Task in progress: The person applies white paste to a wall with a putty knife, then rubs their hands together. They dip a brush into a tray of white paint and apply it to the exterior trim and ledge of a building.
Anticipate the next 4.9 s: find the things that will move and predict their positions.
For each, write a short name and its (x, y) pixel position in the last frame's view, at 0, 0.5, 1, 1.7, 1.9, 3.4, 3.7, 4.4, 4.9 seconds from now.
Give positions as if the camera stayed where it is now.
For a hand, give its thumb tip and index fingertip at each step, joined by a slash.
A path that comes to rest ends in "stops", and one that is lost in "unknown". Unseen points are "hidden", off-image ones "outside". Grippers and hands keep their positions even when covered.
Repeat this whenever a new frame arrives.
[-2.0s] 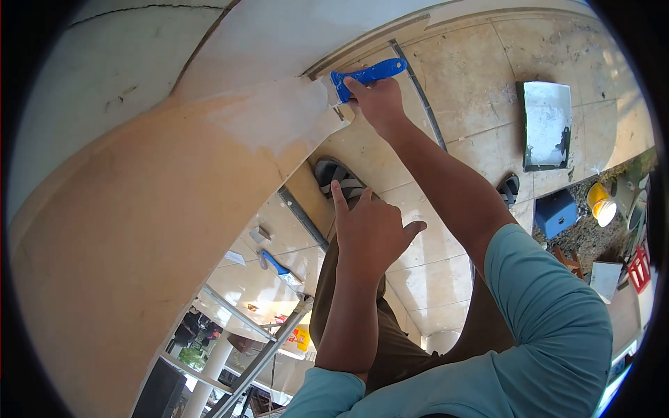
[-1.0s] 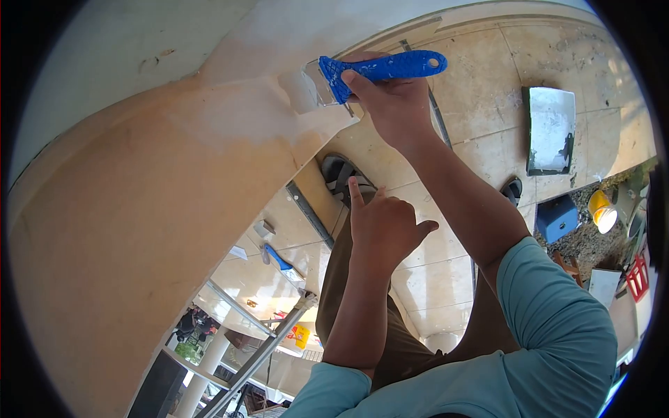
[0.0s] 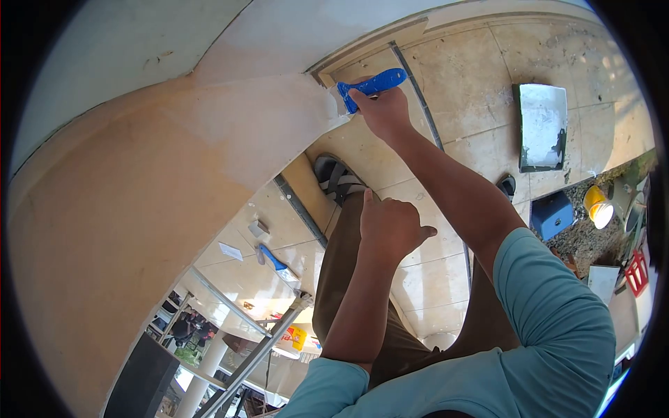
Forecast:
blue-handled wide paintbrush: (353, 94) (353, 84) (166, 159) (299, 120) (250, 151) hidden (212, 129) (318, 136) (319, 126)
left hand: (432, 231)/(402, 230) (434, 233)/(404, 233) (438, 210)/(425, 186) (442, 225)/(427, 200) (436, 225)/(425, 203) (454, 224)/(439, 189) (450, 230)/(435, 195) (451, 236)/(433, 208) (432, 215)/(416, 181)
right hand: (349, 97)/(348, 93) (348, 82)/(348, 78) (180, 140)/(172, 109) (296, 126)/(298, 106) (282, 134)/(276, 112) unknown

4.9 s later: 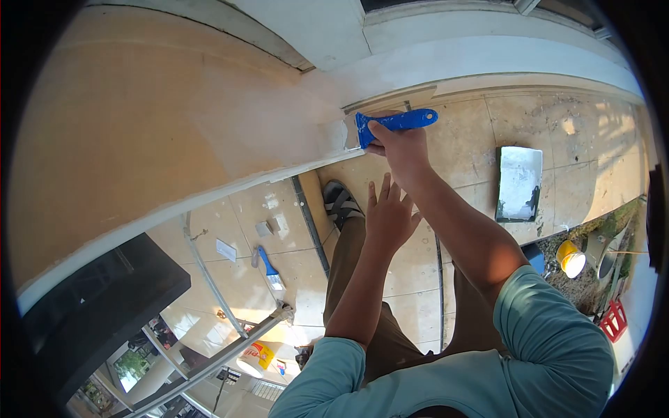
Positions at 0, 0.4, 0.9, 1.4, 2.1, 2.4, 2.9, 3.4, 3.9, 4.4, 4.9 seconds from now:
blue-handled wide paintbrush: (370, 129) (352, 122) (355, 125) (331, 123) (374, 140) (333, 139) (356, 119) (365, 133) (371, 116) (353, 116) (360, 127)
right hand: (369, 121)/(368, 115) (353, 112)/(351, 106) (353, 118)/(352, 112) (338, 120)/(337, 111) (369, 144)/(370, 137) (348, 145)/(346, 128) (360, 119)/(360, 115) (367, 131)/(367, 128) (383, 117)/(379, 108) (360, 116)/(360, 113) (361, 129)/(362, 125)

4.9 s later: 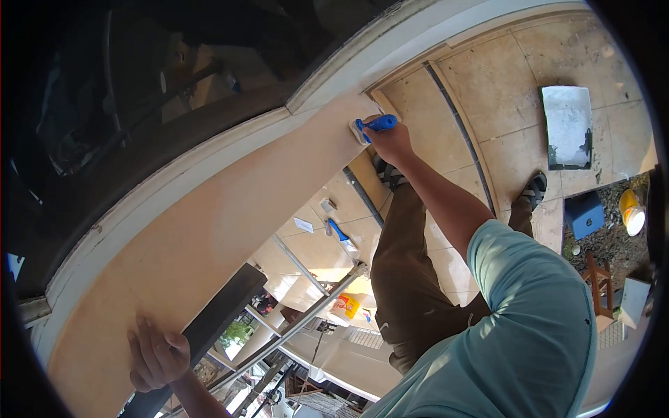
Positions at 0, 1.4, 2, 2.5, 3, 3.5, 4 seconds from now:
blue-handled wide paintbrush: (367, 127) (434, 142) (632, 319) (597, 333) (622, 329) (600, 360) hidden
left hand: (161, 337)/(147, 322) (162, 338)/(152, 331) (179, 345)/(150, 340) (425, 300)/(411, 280) (455, 258)/(446, 239) (550, 137)/(528, 131) (508, 130)/(521, 101)
right hand: (367, 130)/(369, 124) (432, 141)/(435, 135) (633, 316)/(633, 317) (595, 329)/(596, 329) (621, 328)/(626, 323) (603, 359)/(603, 357) unknown

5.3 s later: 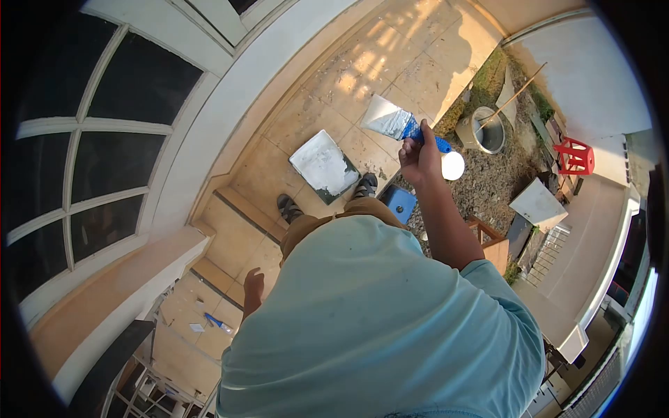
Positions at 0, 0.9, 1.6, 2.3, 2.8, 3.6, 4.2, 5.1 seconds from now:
blue-handled wide paintbrush: (410, 129) (322, 152) (317, 157) (327, 141) (322, 148) (329, 147) (353, 163) (320, 185)
left hand: (260, 273)/(258, 266) (302, 192)/(302, 187) (311, 198)/(312, 194) (318, 197)/(318, 192) (319, 197)/(319, 192) (320, 196)/(321, 191) (301, 208)/(302, 202) (272, 318)/(266, 312)
right hand: (425, 122)/(416, 136) (324, 152)/(321, 149) (320, 155)/(313, 153) (324, 142)/(326, 139) (318, 149)/(324, 146) (326, 147)/(332, 147) (359, 157)/(354, 163) (336, 175)/(322, 190)

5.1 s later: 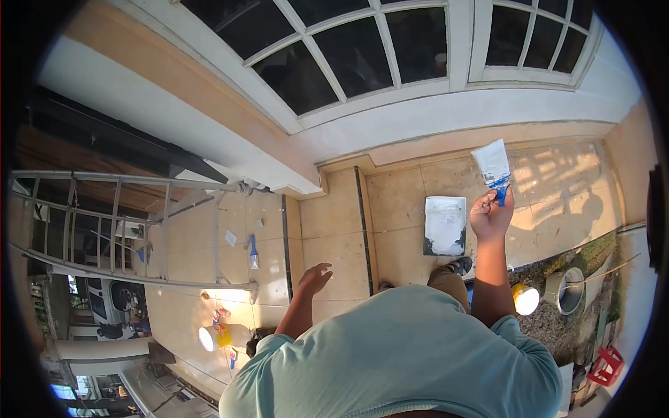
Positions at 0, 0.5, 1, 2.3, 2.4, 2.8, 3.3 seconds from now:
blue-handled wide paintbrush: (499, 183) (383, 143) (284, 104) (264, 117) (241, 103) (273, 126) (280, 132)
left hand: (331, 275)/(329, 267) (254, 239)/(250, 228) (171, 56)/(165, 42) (172, 58)/(168, 56) (172, 59)/(168, 56) (168, 64)/(164, 64) (166, 65)/(164, 63)
right hand: (510, 186)/(500, 185) (402, 141)/(389, 150) (292, 98)/(287, 105) (264, 114)/(263, 113) (248, 101)/(248, 100) (271, 122)/(271, 124) (277, 128)/(278, 129)

